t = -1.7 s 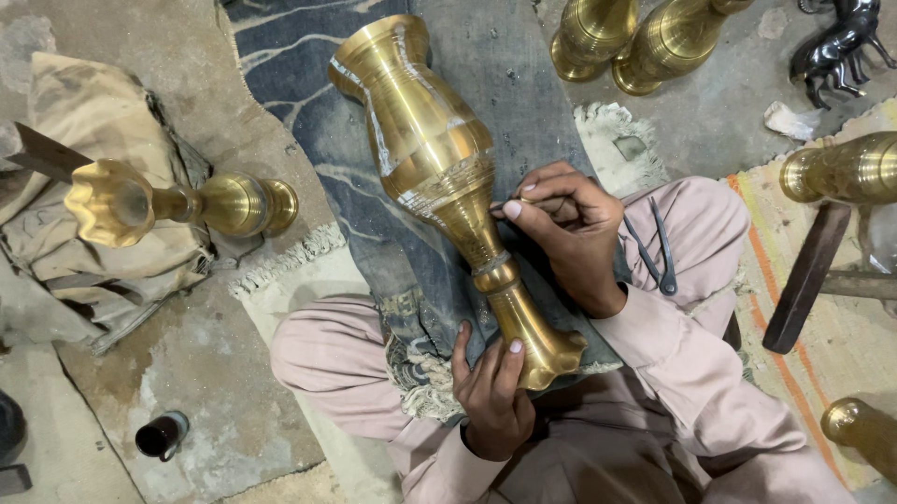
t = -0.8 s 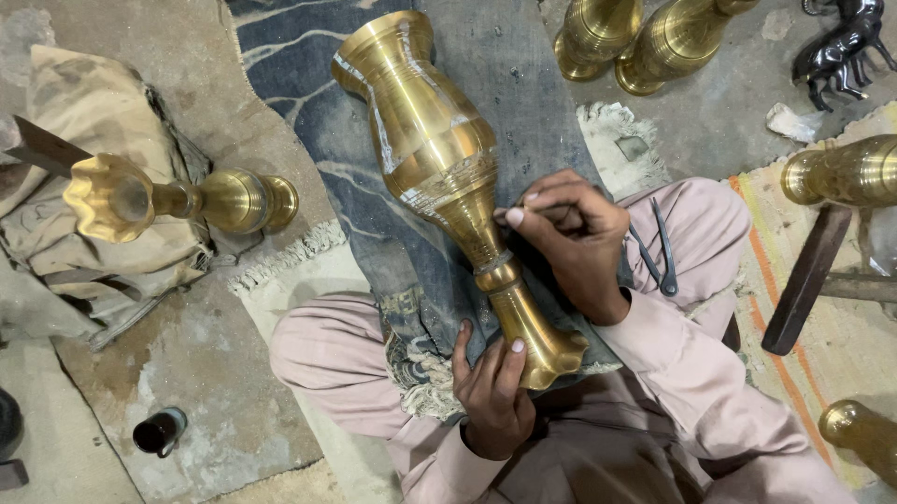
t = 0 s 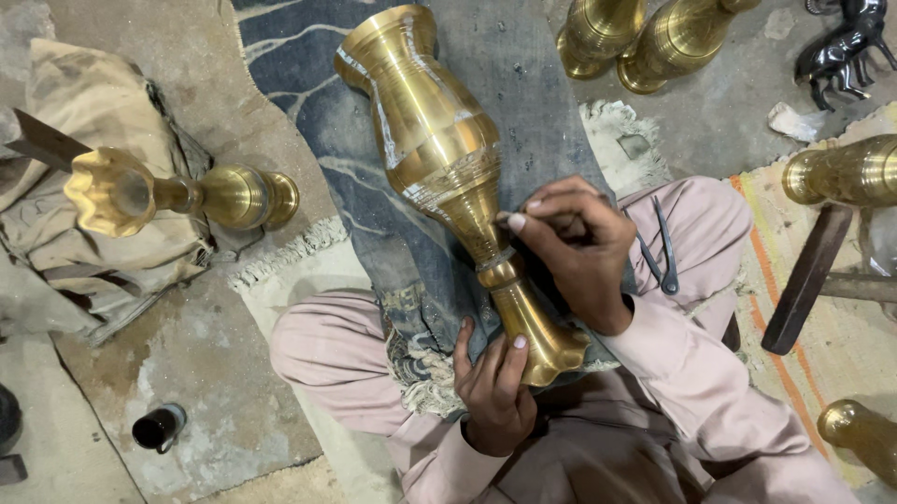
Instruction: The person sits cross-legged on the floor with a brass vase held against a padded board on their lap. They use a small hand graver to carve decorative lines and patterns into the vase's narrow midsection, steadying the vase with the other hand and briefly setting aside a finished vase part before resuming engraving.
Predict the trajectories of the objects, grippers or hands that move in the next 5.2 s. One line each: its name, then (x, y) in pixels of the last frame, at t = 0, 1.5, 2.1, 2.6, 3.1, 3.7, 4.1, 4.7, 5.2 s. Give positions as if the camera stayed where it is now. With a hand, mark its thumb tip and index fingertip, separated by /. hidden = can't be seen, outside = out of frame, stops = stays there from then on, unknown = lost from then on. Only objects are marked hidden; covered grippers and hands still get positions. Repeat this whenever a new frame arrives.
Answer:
small metal hand graver: (530, 217) (526, 201) (525, 199) (525, 205) (524, 207) (525, 210) (525, 215) (572, 212) (679, 243)
left hand: (512, 371)/(520, 338) (509, 362)/(520, 334) (509, 368)/(519, 336) (507, 364)/(520, 336) (508, 368)/(519, 336) (507, 367)/(520, 334) (511, 363)/(521, 333) (509, 357)/(520, 324) (509, 348)/(534, 311)
right hand: (522, 220)/(530, 213) (520, 208)/(528, 194) (519, 203)/(526, 191) (519, 210)/(526, 200) (515, 211)/(527, 200) (514, 212)/(526, 203) (510, 217)/(526, 207) (560, 219)/(575, 205) (668, 249)/(684, 238)

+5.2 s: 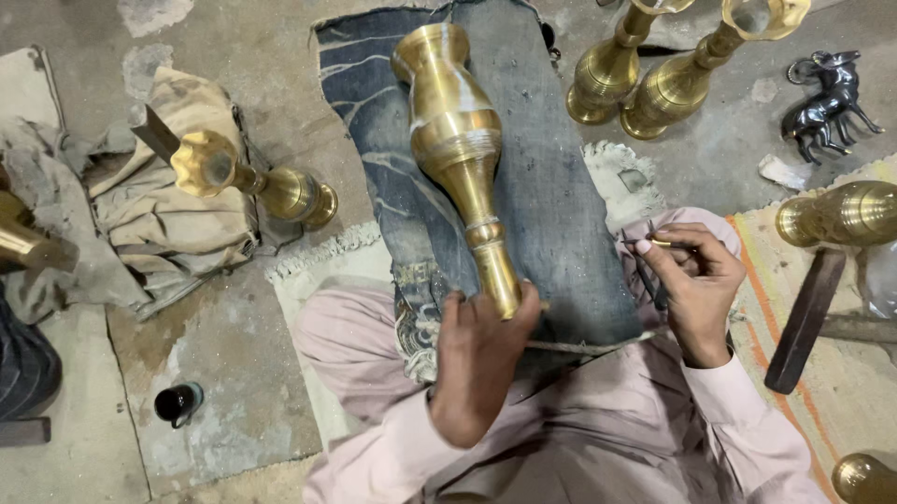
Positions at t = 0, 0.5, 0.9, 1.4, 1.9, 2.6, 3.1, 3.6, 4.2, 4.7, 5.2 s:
small metal hand graver: (656, 242) (662, 254) (648, 244) (532, 193) (499, 167) (499, 165) (500, 164) (505, 163) stops
left hand: (500, 314)/(523, 282) (497, 320)/(524, 289) (489, 311)/(507, 284) (496, 324)/(506, 300) (497, 317)/(498, 297) stops
right hand: (646, 247)/(660, 238) (652, 259)/(666, 250) (634, 248)/(648, 239) (524, 203)/(527, 186) (483, 184)/(482, 169) (480, 178)/(483, 167) (482, 179)/(486, 167) (485, 186)/(487, 172) (490, 187)/(489, 173) (486, 187)/(487, 173) (492, 193)/(493, 177)

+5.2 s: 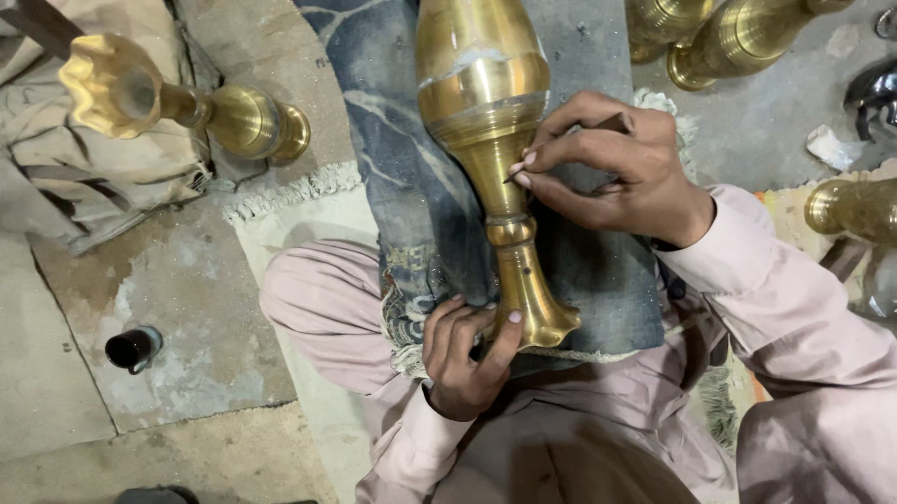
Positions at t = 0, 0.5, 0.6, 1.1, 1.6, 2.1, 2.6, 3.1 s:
right hand: (527, 182)/(534, 163) (532, 185)/(542, 169) (534, 185)/(542, 169) (537, 182)/(546, 166) (525, 161)/(536, 146) (527, 170)/(538, 156) stops

